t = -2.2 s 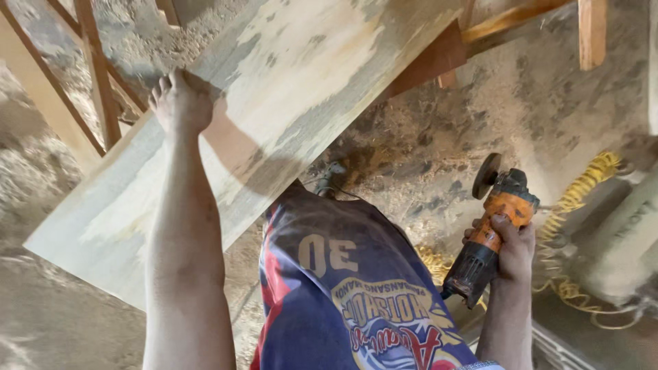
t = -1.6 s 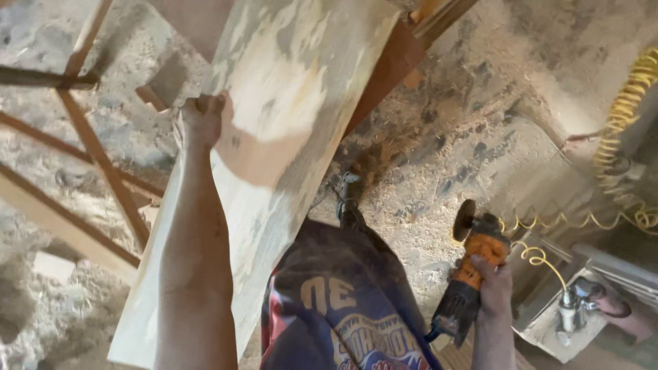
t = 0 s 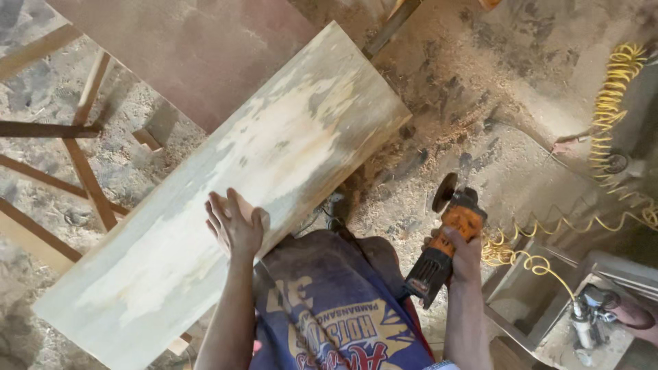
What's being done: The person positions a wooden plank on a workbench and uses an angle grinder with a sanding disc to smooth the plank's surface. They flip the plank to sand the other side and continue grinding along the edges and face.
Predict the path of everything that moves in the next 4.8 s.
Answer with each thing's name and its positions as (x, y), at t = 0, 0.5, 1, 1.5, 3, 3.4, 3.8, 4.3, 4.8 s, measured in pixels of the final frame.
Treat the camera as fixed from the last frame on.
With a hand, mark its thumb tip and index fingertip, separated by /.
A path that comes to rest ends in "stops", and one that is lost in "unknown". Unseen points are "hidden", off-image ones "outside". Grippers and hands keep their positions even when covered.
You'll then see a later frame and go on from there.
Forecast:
pale wooden plank: (226, 195) (225, 207) (229, 208) (217, 225) (266, 178) (258, 176) (264, 172) (264, 168) (257, 168)
orange and black angle grinder: (448, 238) (451, 221) (454, 201) (416, 150) (396, 49) (393, 58) (383, 89) (412, 83) (411, 88)
left hand: (260, 210)/(230, 189) (314, 222)/(300, 181) (314, 207)/(295, 168) (284, 143)/(261, 126) (309, 114)/(280, 106) (309, 113)/(282, 106) (306, 112)/(280, 106) stops
right hand: (445, 229)/(450, 220) (447, 213)/(446, 201) (445, 203)/(452, 187) (407, 165)/(431, 120) (387, 65)/(409, 25) (385, 72)/(403, 35) (386, 104)/(395, 67) (402, 93)/(426, 61) (406, 100)/(428, 71)

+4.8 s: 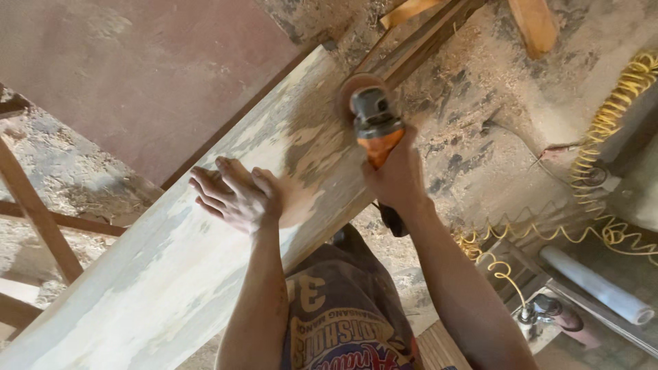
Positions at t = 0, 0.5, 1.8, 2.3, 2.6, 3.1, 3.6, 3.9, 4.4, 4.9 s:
pale wooden plank: (185, 257) (193, 249) (215, 239) (216, 233) (220, 232) (223, 237) (218, 237) (202, 238) (210, 244) (214, 240)
orange and black angle grinder: (379, 146) (393, 163) (398, 194) (408, 194) (389, 196) (382, 193) (389, 182) (384, 154) (338, 100) (382, 187)
left hand: (249, 168)/(215, 159) (251, 162)/(218, 151) (254, 161)/(221, 149) (252, 160)/(223, 149) (255, 158)/(226, 146) (249, 160)/(221, 150) (253, 161)/(224, 149) (256, 163)/(224, 152) (254, 164)/(221, 153) (257, 164)/(226, 151)
right hand: (373, 161)/(403, 126) (382, 172)/(415, 138) (388, 206)/(422, 176) (403, 209)/(433, 181) (385, 220)/(416, 181) (380, 217)/(405, 178) (381, 199)/(416, 159) (369, 168)/(416, 140) (318, 106)/(369, 69) (368, 192)/(407, 168)

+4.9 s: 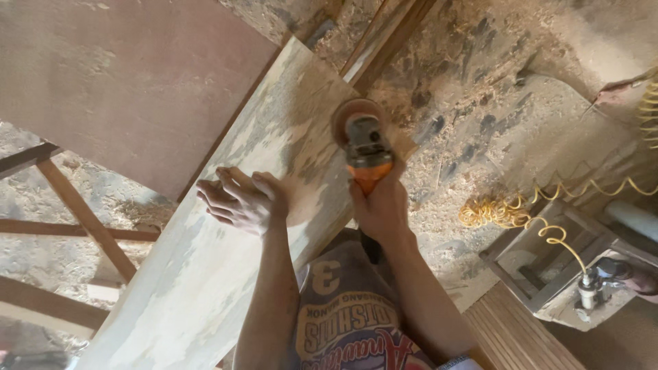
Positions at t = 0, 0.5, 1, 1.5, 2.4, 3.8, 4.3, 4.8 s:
pale wooden plank: (221, 252) (227, 249) (224, 255) (240, 249) (271, 253) (260, 255) (240, 273) (189, 335)
orange and black angle grinder: (369, 173) (407, 198) (323, 113) (332, 132) (340, 148) (396, 227) (421, 178) (337, 267)
left hand: (247, 174)/(215, 170) (248, 175)/(216, 171) (251, 176)/(217, 172) (249, 177)/(217, 174) (250, 179)/(222, 177) (252, 179)/(222, 175) (253, 187)/(226, 182) (232, 349)/(212, 351)
right hand: (355, 181)/(393, 148) (388, 204)/(430, 185) (307, 121)/(348, 89) (317, 145)/(351, 120) (331, 163)/(371, 124) (389, 239)/(415, 201) (407, 186)/(433, 148) (329, 283)/(340, 247)

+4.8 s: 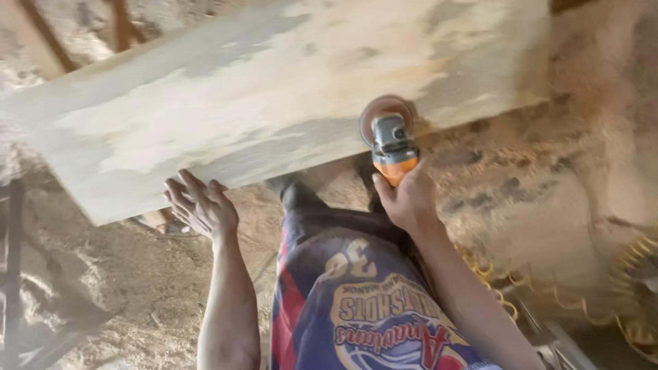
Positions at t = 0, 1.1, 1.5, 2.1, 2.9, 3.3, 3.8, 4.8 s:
pale wooden plank: (278, 92) (269, 122) stops
orange and black angle grinder: (397, 168) (121, 208) (209, 218) (468, 193) (416, 169) (258, 201) (192, 193) (259, 113)
left hand: (209, 178)/(177, 168) (167, 238)/(150, 217) (257, 250)/(243, 226) (480, 255)/(456, 197) (429, 231)/(407, 190) (290, 241)/(281, 215) (225, 203)/(218, 183) (287, 177)/(277, 135)
right hand: (377, 177)/(415, 152) (106, 230)/(126, 182) (186, 238)/(205, 197) (447, 195)/(494, 178) (394, 177)/(429, 149) (235, 222)/(261, 176) (189, 212)/(161, 158) (240, 125)/(268, 85)

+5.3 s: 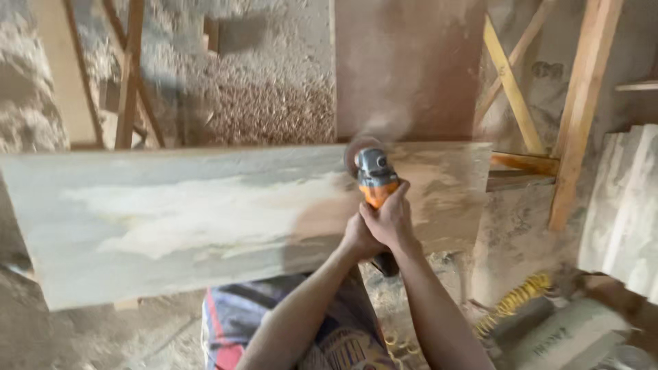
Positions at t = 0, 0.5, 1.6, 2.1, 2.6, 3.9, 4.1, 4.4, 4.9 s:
pale wooden plank: (257, 214) (257, 214) (295, 158) (249, 132) (304, 124) (295, 106) (297, 119) (303, 128) (294, 130)
orange and black angle grinder: (378, 195) (466, 190) (421, 284) (437, 296) (435, 318) (436, 311) (429, 300) (425, 298) (430, 296)
left hand: (401, 236)/(392, 204) (421, 226)/(412, 203) (261, 244)/(260, 223) (216, 181)/(226, 175) (240, 162)/(253, 168) (230, 164)/(237, 159) (243, 175)/(253, 173) (274, 168)/(277, 167) (241, 148)/(246, 142)
right hand: (365, 198)/(397, 175) (457, 189)/(475, 175) (428, 276)/(425, 266) (440, 286)/(450, 274) (447, 316)/(445, 307) (447, 306)/(441, 298) (443, 294)/(438, 285) (436, 289)/(431, 279) (444, 292)/(439, 281)

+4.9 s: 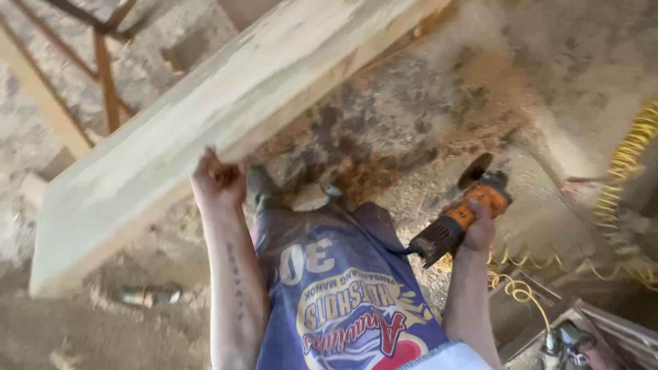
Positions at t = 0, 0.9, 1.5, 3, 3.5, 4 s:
pale wooden plank: (231, 118) (200, 58) (67, 71) outside stops
orange and black angle grinder: (465, 214) (467, 207) (416, 150) outside outside outside
left hand: (206, 158)/(213, 153) (189, 115)/(133, 92) (190, 118)/(133, 75) outside outside outside
right hand: (476, 201)/(469, 195) (466, 200)/(474, 188) (412, 142)/(413, 121) outside outside outside

